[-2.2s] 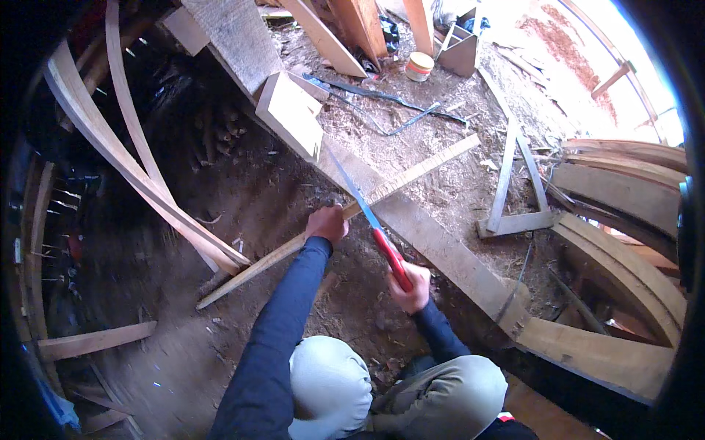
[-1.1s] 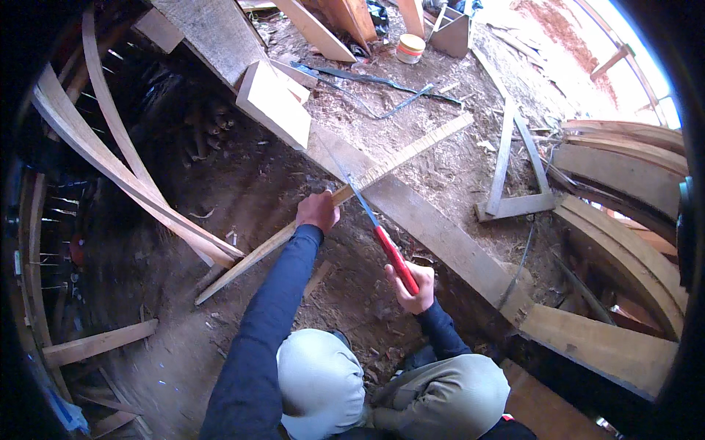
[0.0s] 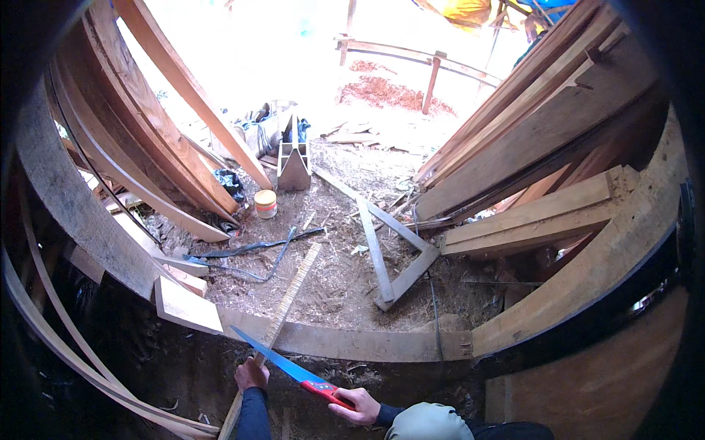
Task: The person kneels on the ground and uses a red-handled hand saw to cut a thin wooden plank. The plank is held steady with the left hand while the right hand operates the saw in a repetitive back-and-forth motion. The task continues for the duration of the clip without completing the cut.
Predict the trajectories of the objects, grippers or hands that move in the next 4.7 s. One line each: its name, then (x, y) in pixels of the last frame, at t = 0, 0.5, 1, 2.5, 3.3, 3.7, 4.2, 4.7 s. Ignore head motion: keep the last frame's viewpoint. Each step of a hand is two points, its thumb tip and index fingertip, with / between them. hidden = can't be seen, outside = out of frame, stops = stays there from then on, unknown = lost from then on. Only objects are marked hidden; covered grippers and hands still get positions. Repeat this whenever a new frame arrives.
red-handled hand saw: (298, 374) (297, 374) (297, 371) (382, 375) (372, 370) (378, 369) (391, 376) (391, 375)
thin wooden plank with saw cuts: (264, 350) (262, 350) (262, 353) (261, 355) (260, 356) (267, 362) (277, 368) (278, 357)
left hand: (262, 367)/(254, 366) (259, 367)/(252, 365) (263, 365)/(256, 362) (262, 360)/(256, 360) (267, 365)/(263, 366) (271, 367)/(256, 359) (284, 373)/(270, 366) (284, 363)/(272, 359)
right hand: (332, 408)/(334, 402) (331, 405)/(335, 403) (335, 412)/(339, 401) (427, 387)/(429, 387) (408, 393)/(415, 399) (417, 388)/(422, 394) (424, 408)/(431, 406) (424, 423)/(438, 408)

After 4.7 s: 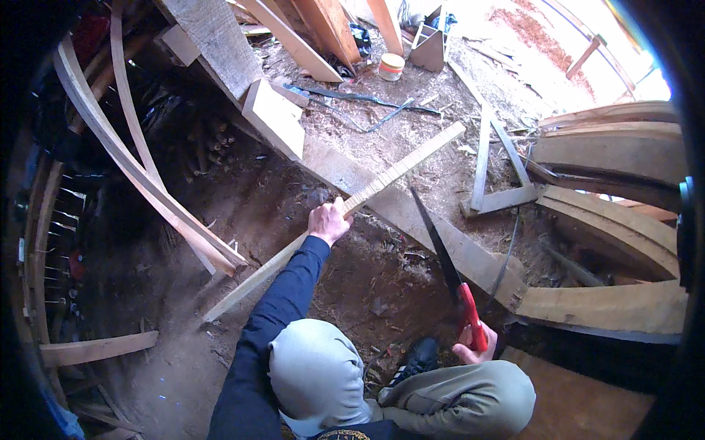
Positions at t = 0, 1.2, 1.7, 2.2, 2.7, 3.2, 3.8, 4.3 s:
red-handled hand saw: (453, 278) (388, 238) (383, 231) (388, 237) (386, 235) (384, 233) (383, 235) (374, 233)
right hand: (452, 348)/(470, 342) (400, 280)/(403, 282) (398, 274)/(401, 274) (400, 276)/(401, 280) (395, 277)/(400, 280) (404, 278)/(399, 281) (396, 275)/(402, 280) (379, 289)/(391, 276)

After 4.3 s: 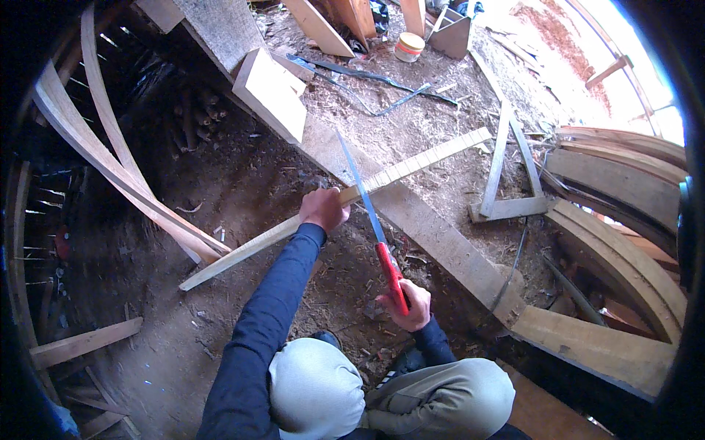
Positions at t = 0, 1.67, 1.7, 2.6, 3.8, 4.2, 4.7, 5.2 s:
red-handled hand saw: (379, 236) (384, 223) (386, 223) (387, 229) (387, 225) (387, 224) (385, 223) (387, 234)
right hand: (379, 299)/(393, 287) (382, 303)/(398, 297) (383, 302)/(401, 298) (389, 289)/(402, 293) (386, 277)/(398, 285) (391, 283)/(401, 289) (391, 281)/(402, 286) (392, 291)/(402, 297)

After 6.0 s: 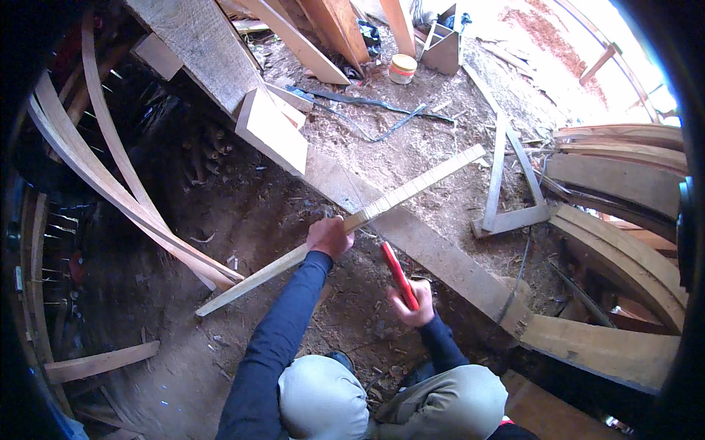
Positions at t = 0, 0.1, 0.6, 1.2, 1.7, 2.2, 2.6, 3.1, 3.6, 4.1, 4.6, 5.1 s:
red-handled hand saw: (382, 240) (379, 240) (395, 255) (385, 248) (393, 252) (384, 241) (389, 251) (394, 261) (382, 246) (400, 268) (388, 250) (380, 249)
right hand: (390, 294)/(401, 299) (388, 292)/(399, 298) (402, 308)/(409, 313) (394, 302)/(403, 306) (401, 307)/(412, 315) (393, 294)/(402, 299) (396, 305)/(407, 312) (401, 315)/(411, 321) (392, 299)/(404, 305) (407, 322)/(414, 326) (394, 305)/(403, 310) (389, 303)/(401, 307)

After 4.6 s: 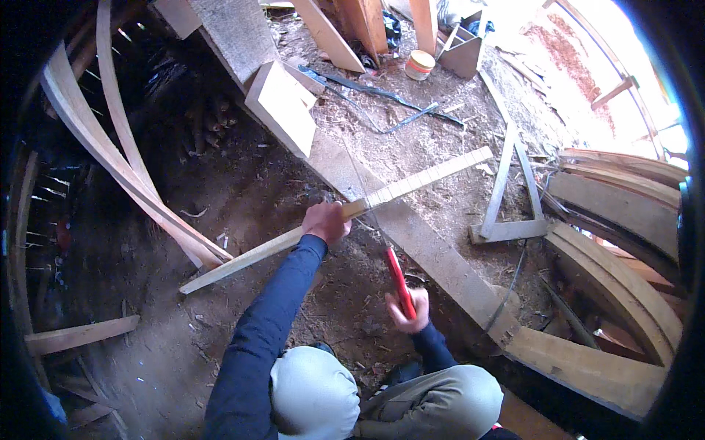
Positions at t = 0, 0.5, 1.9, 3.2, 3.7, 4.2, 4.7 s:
red-handled hand saw: (388, 244) (380, 242) (372, 223) (387, 248) (380, 235) (397, 263) (395, 256)
right hand: (388, 302)/(397, 307) (383, 299)/(395, 304) (380, 287)/(387, 290) (392, 312)/(399, 314) (387, 296)/(395, 299) (398, 320)/(407, 326) (400, 313)/(413, 324)

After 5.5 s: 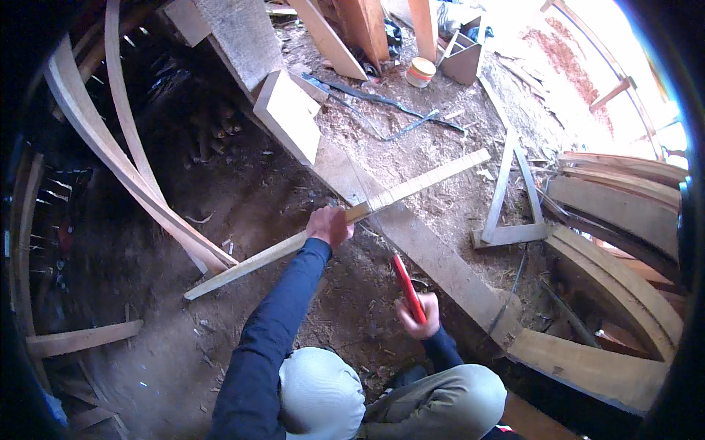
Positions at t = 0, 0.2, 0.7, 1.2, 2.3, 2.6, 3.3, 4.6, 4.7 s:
red-handled hand saw: (393, 252) (398, 268) (399, 276) (384, 234) (392, 252) (398, 279) (397, 272) (389, 241) (376, 227)
right hand: (398, 307)/(411, 314) (403, 323)/(414, 329) (402, 331)/(416, 341) (391, 291)/(402, 295) (397, 308)/(405, 313) (398, 328)/(410, 335) (398, 325)/(410, 331) (395, 295)/(407, 305) (385, 284)/(396, 291)

